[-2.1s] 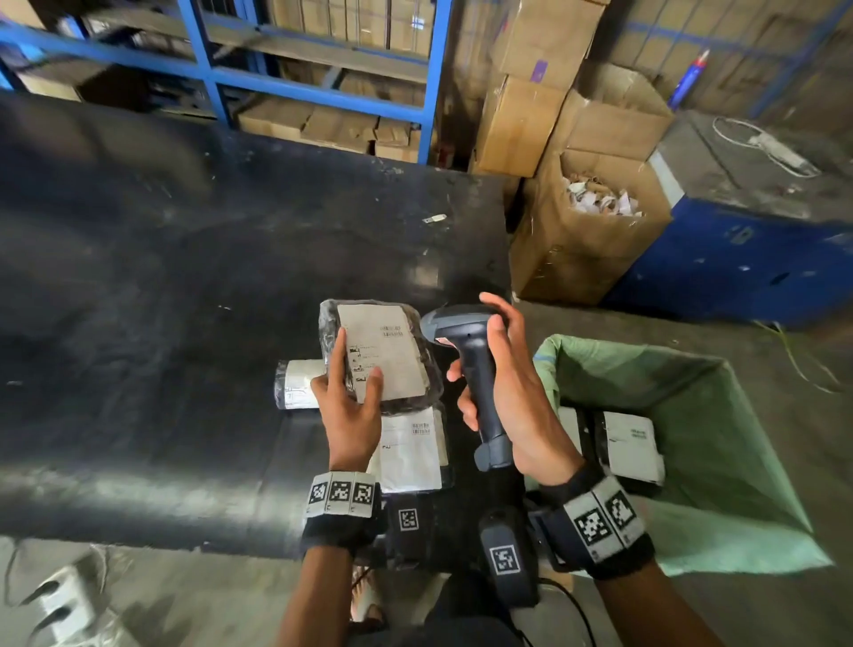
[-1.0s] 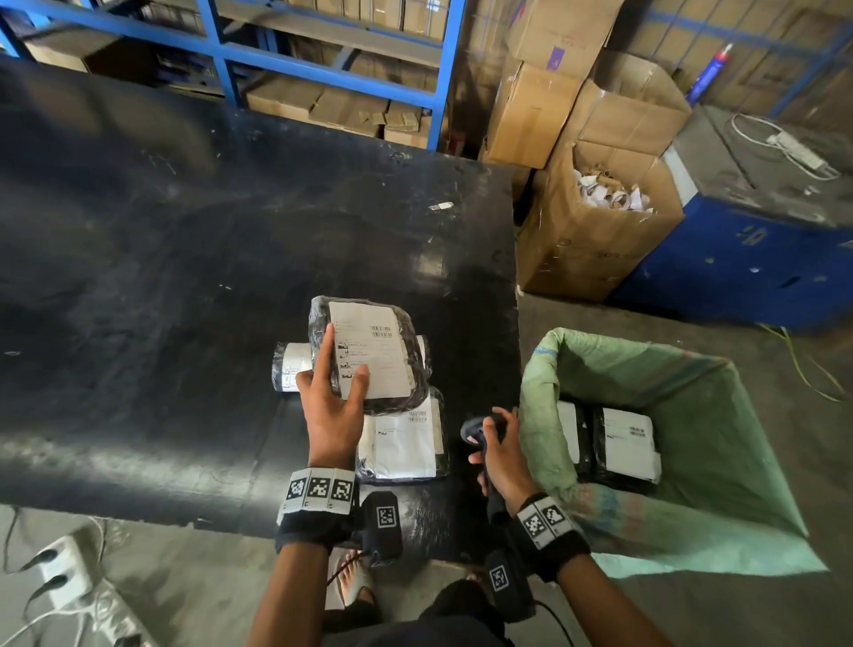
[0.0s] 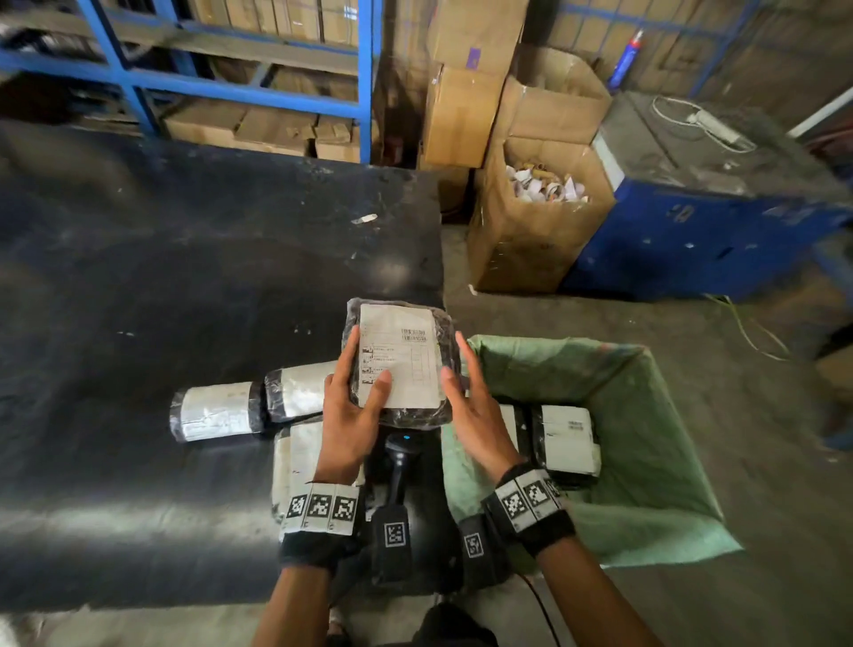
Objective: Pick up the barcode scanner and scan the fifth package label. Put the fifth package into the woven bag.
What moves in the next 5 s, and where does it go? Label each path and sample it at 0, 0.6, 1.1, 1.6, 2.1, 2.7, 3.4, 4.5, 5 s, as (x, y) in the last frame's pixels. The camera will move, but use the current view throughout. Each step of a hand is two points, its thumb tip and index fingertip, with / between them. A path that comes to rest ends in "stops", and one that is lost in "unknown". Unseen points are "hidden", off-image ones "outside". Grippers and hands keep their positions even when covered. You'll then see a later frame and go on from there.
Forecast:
black barcode scanner: (399, 470) (399, 470) (399, 470) (399, 470) (399, 470) (399, 470) (405, 480) (434, 403) (438, 395)
flat black package with white label: (400, 362) (550, 384) (533, 426) (501, 426) (509, 429) stops
flat black package with white label: (304, 467) (304, 467) (304, 467) (304, 467) (304, 467) (304, 467) (340, 457) (343, 404) (337, 393)
left hand: (388, 372)/(358, 331) (529, 384)/(508, 349) (507, 430)/(486, 398) (500, 435)/(486, 401) (422, 430)/(399, 398) (330, 483)/(291, 446) (351, 478)/(319, 434) (347, 416)/(301, 387) (341, 405)/(294, 378)
right hand: (444, 368)/(458, 331) (575, 389)/(581, 358) (546, 409)/(554, 396) (504, 436)/(524, 399) (505, 378)/(503, 370) (390, 450)/(423, 420) (390, 446)/(410, 429) (437, 346)/(416, 342) (443, 336)/(420, 334)

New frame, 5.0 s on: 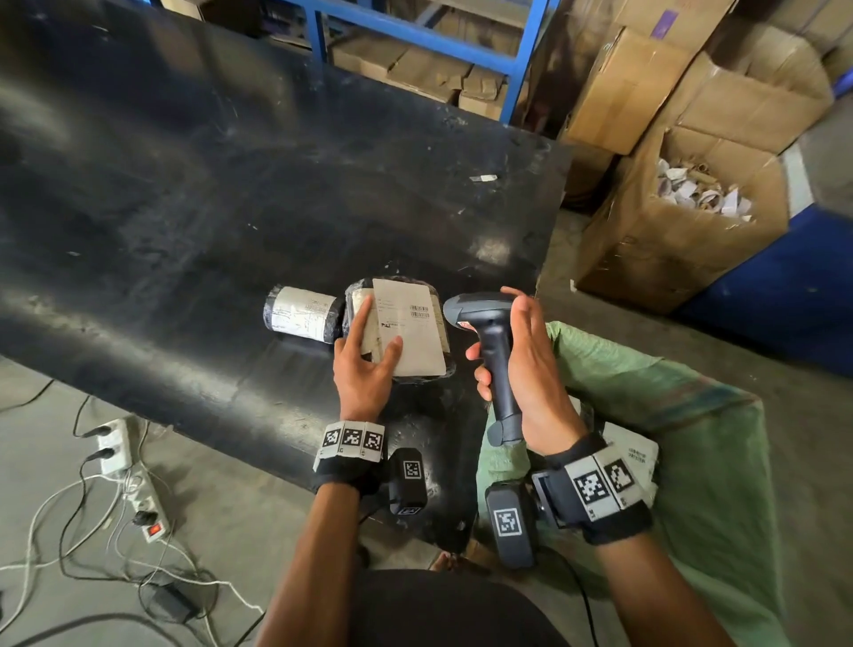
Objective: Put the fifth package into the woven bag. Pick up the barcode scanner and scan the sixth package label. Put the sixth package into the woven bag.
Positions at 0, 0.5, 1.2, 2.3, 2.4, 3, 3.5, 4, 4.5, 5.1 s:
black barcode scanner: (493, 358) (445, 430) (422, 424) (422, 424) (422, 424) (422, 424) (422, 424) (422, 424) (422, 424) (414, 392)
flat black package with white label: (400, 328) (351, 333) (352, 318) (630, 414) (636, 437) (632, 442) (626, 460) (633, 461) stops
cylindrical black package with white label: (303, 313) (303, 313) (303, 313) (303, 313) (303, 313) (303, 313) (303, 313) (303, 313) (303, 313) (285, 308)
left hand: (399, 339)/(367, 301) (346, 346)/(312, 308) (346, 328)/(318, 285) (605, 410)/(590, 360) (597, 421)/(574, 370) (557, 446)/(541, 399) (555, 439)/(543, 395) (412, 320)/(411, 293) (283, 314)/(287, 263) (266, 326)/(275, 288)
right hand: (518, 300)/(495, 292) (455, 389)/(450, 393) (443, 369)/(464, 359) (664, 433)/(670, 396) (669, 444)/(669, 413) (660, 449)/(668, 428) (645, 458)/(659, 441) (516, 364)/(517, 352) (427, 378)/(463, 377) (421, 357)/(431, 350)

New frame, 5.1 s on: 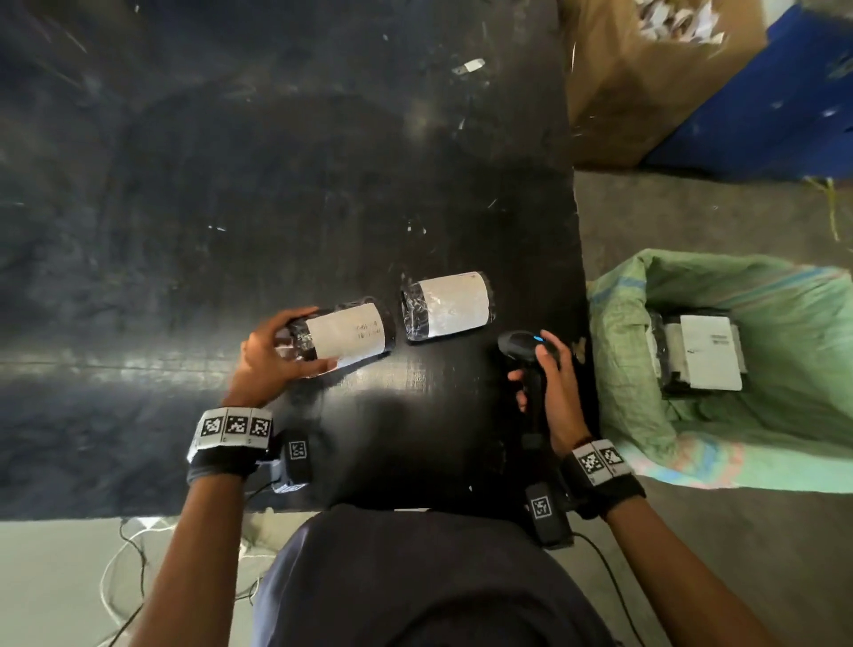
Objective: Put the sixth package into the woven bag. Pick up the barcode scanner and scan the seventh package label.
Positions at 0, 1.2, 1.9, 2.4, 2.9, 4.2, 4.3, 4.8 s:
black barcode scanner: (530, 380) (493, 343) (516, 393) stops
cylindrical black package with white label: (339, 335) (347, 301) (383, 312) (501, 318) (700, 380) (664, 313) stops
left hand: (333, 368)/(318, 315) (357, 337)/(316, 282) (390, 348)/(358, 288) (514, 363)/(486, 287) (699, 410)/(692, 338) (675, 356)/(652, 312) (644, 339)/(617, 298) (456, 344)/(427, 286)
right hand: (539, 347)/(538, 331) (492, 305)/(472, 291) (526, 361)/(528, 348) (581, 391)/(617, 305) (764, 435)/(763, 344) (702, 329)/(707, 289) (722, 318)/(722, 284) (551, 367)/(557, 348)

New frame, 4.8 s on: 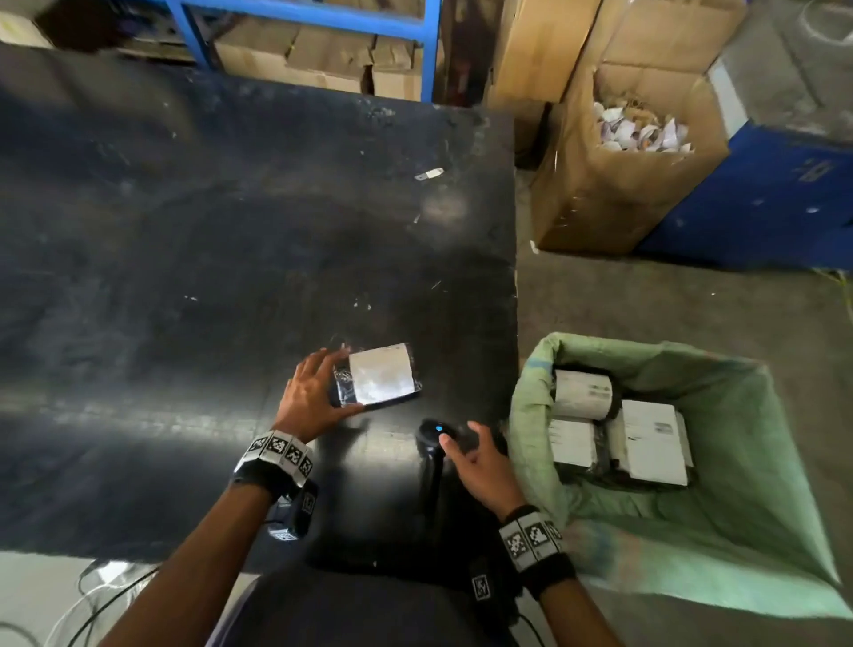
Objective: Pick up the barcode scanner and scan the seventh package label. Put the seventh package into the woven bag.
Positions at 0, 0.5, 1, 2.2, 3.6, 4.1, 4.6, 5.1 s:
black barcode scanner: (433, 463) (428, 459) (441, 449) (448, 465) (452, 471) stops
cylindrical black package with white label: (377, 375) (378, 381) (379, 391) (351, 376) (683, 482) (654, 403) stops
left hand: (363, 411)/(344, 355) (361, 401)/(355, 356) (360, 429)/(351, 370) (339, 416)/(321, 357) (621, 491)/(584, 415) (580, 465)/(560, 412) (588, 463)/(570, 416) (397, 423)/(381, 391)
right hand: (441, 439)/(463, 422) (425, 432)/(441, 418) (459, 413)/(444, 399) (458, 428)/(462, 423) (728, 537)/(708, 455) (680, 437)/(680, 386) (667, 420)/(679, 377) (493, 432)/(505, 406)

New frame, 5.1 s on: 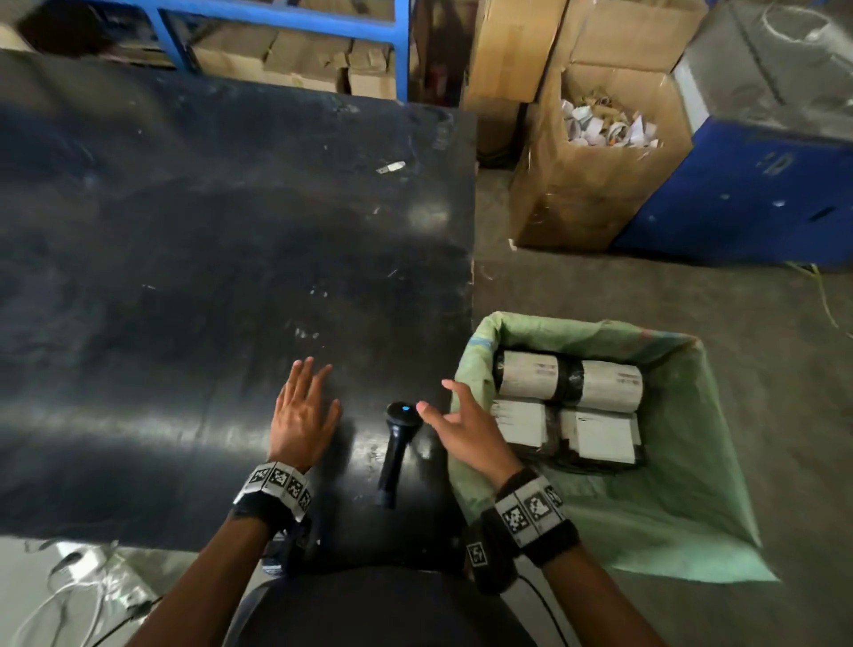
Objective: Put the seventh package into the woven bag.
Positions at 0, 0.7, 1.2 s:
black barcode scanner: (396, 450) (390, 421) (398, 292)
left hand: (337, 400)/(327, 371) (300, 410)/(293, 375) (300, 412)/(294, 379)
right hand: (420, 402)/(440, 380) (398, 384)/(398, 376) (403, 258)/(404, 263)

